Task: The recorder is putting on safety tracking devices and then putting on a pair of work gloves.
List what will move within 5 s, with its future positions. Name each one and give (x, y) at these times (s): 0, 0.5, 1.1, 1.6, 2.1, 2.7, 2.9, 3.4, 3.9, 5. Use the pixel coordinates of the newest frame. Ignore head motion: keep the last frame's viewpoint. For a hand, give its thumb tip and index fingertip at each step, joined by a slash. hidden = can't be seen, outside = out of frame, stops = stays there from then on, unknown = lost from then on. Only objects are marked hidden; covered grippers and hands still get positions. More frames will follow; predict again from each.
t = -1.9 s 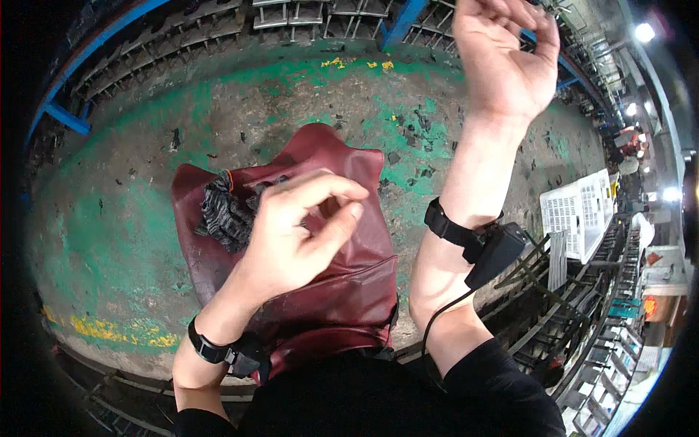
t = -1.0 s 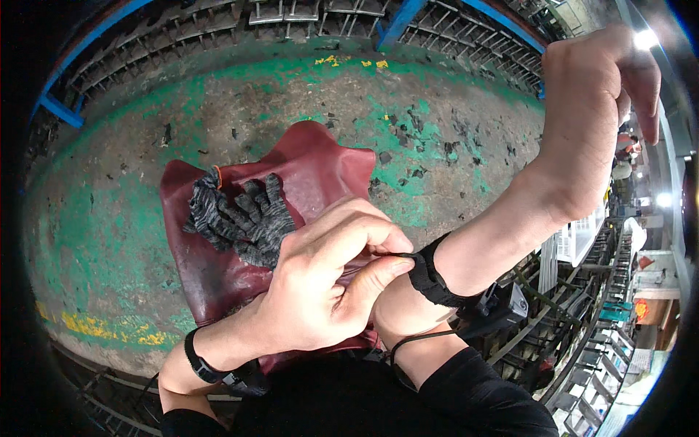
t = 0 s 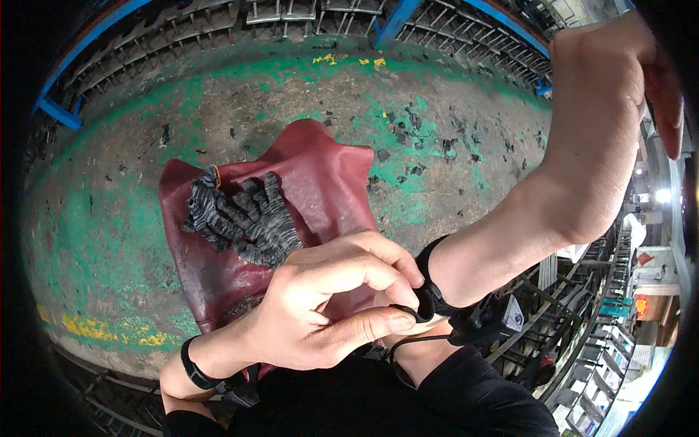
black tracking device with strap: (491, 321) (485, 307) (491, 303) (491, 299) (484, 306) (475, 295) (479, 301) (483, 306) (432, 273) (368, 229)
left hand: (402, 316)/(402, 296) (401, 313)/(397, 294) (401, 316)/(398, 298) (397, 331)/(398, 310) (401, 308)/(397, 289) (396, 311)/(392, 295) (381, 292)/(379, 275) (390, 276)/(391, 258) (354, 245)/(356, 236) (351, 246)/(339, 213)
right hand: (631, 73)/(637, 129) (620, 70)/(623, 114) (623, 74)/(628, 111) (622, 76)/(628, 107) (615, 75)/(621, 98) (594, 60)/(594, 68) (611, 68)/(616, 76) (637, 75)/(650, 80) (523, 24)/outside (271, 29)/(285, 48)

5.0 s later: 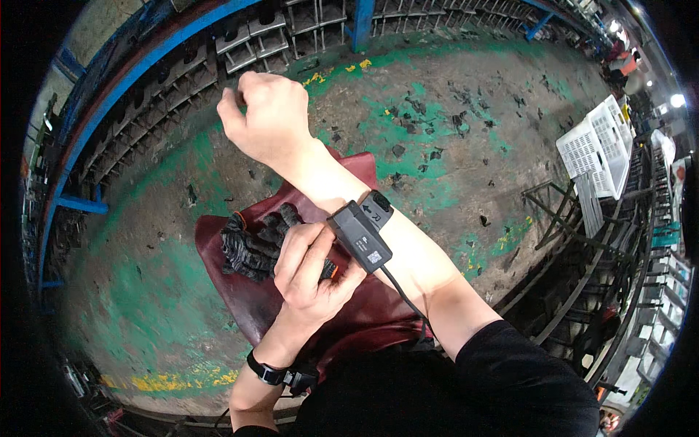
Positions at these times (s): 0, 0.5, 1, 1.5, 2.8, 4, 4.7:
black tracking device with strap: (360, 235) (370, 217) (381, 218) (377, 202) (378, 227) (376, 206) (362, 195)
left hand: (361, 252)/(336, 227) (367, 242)/(344, 215) (375, 246)/(348, 215) (374, 232)/(347, 206) (371, 245)/(346, 225) (362, 233)/(348, 205) (372, 188)/(360, 186)
right hand: (229, 91)/(248, 101) (229, 154)/(236, 144) (221, 138)/(232, 132) (225, 177)/(237, 170) (224, 89)/(231, 106) (249, 115)/(262, 113) (248, 90)/(260, 84)

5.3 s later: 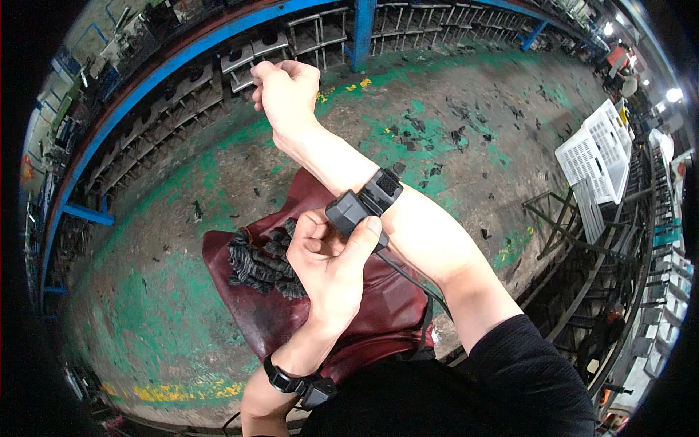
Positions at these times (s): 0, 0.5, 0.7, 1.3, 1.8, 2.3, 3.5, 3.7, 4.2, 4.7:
black tracking device with strap: (355, 216) (379, 220) (383, 222) (378, 240) (386, 239) (390, 265) (384, 342) (386, 323) (306, 371) (306, 371)
black tracking device with strap: (317, 391) (317, 391) (317, 391) (317, 391) (317, 391) (317, 391) (317, 391) (317, 391) (317, 391) (208, 331)
left hand: (366, 222)/(352, 209) (363, 239)/(344, 212) (356, 234)/(339, 211) (360, 251)/(341, 237) (352, 260)/(342, 246) (335, 260)/(339, 233) (350, 292)/(387, 281) (365, 269)/(394, 250) (245, 197)/(254, 189) (179, 172)/(183, 169)
right hand: (259, 68)/(259, 82) (251, 57)/(249, 73) (246, 45)/(242, 64) (229, 56)/(227, 77) (249, 34)/(240, 59) (210, 43)/(197, 84) (128, 315)/(162, 354) (130, 240)/(148, 298) (282, 147)/(284, 166) (269, 305)/(267, 307)

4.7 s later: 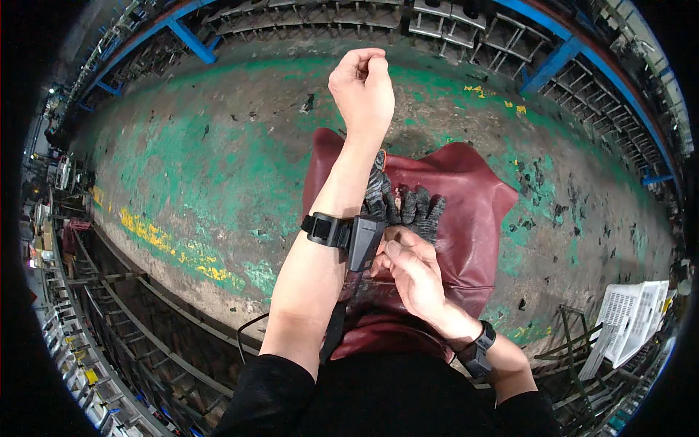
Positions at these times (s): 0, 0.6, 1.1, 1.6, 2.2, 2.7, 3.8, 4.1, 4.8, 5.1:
black tracking device with strap: (364, 243) (379, 239) (390, 241) (369, 229) (360, 233) (380, 224) (377, 227) (383, 230) (360, 348) (360, 348)
left hand: (379, 57)/(383, 57) (399, 65)/(400, 58) (419, 61)/(418, 54) (382, 34)/(388, 33) (367, 45)/(370, 43) (378, 34)/(377, 31) (422, 63)/(421, 57) (422, 53)/(420, 48) (399, 77)/(404, 75) (453, 200)/(457, 195)
right hand: (387, 244)/(377, 243) (361, 236)/(362, 240) (364, 240)/(367, 243) (378, 246)/(376, 228) (362, 240)/(368, 209) (364, 245)/(373, 237) (360, 232)/(356, 229) (367, 235)/(363, 233) (472, 148)/(445, 169) (540, 128)/(513, 125)

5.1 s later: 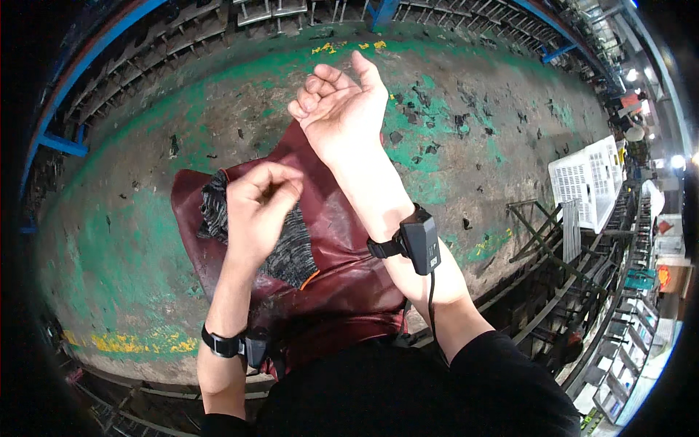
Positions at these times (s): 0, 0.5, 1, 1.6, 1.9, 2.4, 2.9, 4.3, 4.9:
black tracking device with strap: (421, 243) (380, 219) (385, 202) (426, 226) (472, 231) (468, 224) (376, 251) (388, 230) (369, 320)
left hand: (293, 184)/(296, 177) (400, 257)/(368, 200) (393, 224)/(377, 197) (373, 227)/(364, 193) (391, 240)/(384, 203) (376, 225)/(377, 208) (375, 249)/(373, 204) (383, 195)/(357, 172) (344, 221)/(365, 207)
right hand: (359, 55)/(323, 71) (364, 1)/(346, 30) (275, 50)/(298, 65) outside/(379, 11) outside/(424, 5) outside (213, 84)/(235, 82) (244, 132)/(249, 125) (70, 224)/(77, 178)

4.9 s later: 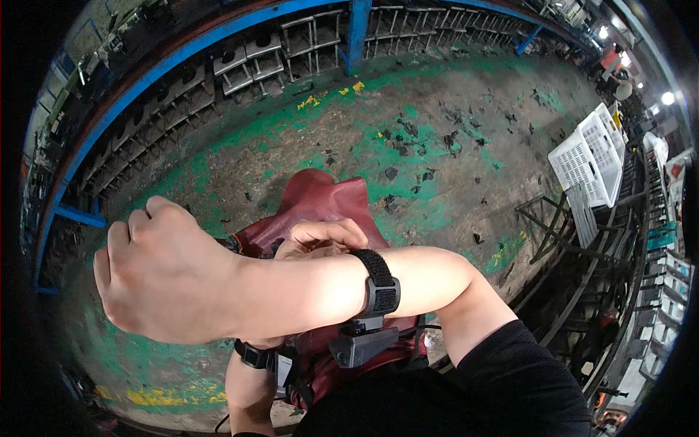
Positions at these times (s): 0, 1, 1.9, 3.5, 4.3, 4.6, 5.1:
black tracking device with strap: (364, 343) (358, 363) (420, 258) (328, 348) stops
black tracking device with strap: (283, 366) (283, 366) (283, 366) (215, 348) (215, 353) (234, 347) (262, 351)
left hand: (330, 265)/(347, 251) (351, 240)/(348, 242) (366, 270)/(360, 247) (146, 198)/(149, 198) (152, 193)/(156, 196) (167, 189)/(171, 193) (188, 164)/(191, 168)
right hand: (122, 287)/(124, 258) (142, 343)/(144, 328) (306, 36)/(291, 57) (265, 336)/(250, 320) (269, 340)/(261, 328) (280, 339)/(278, 325) (271, 317)/(254, 309)

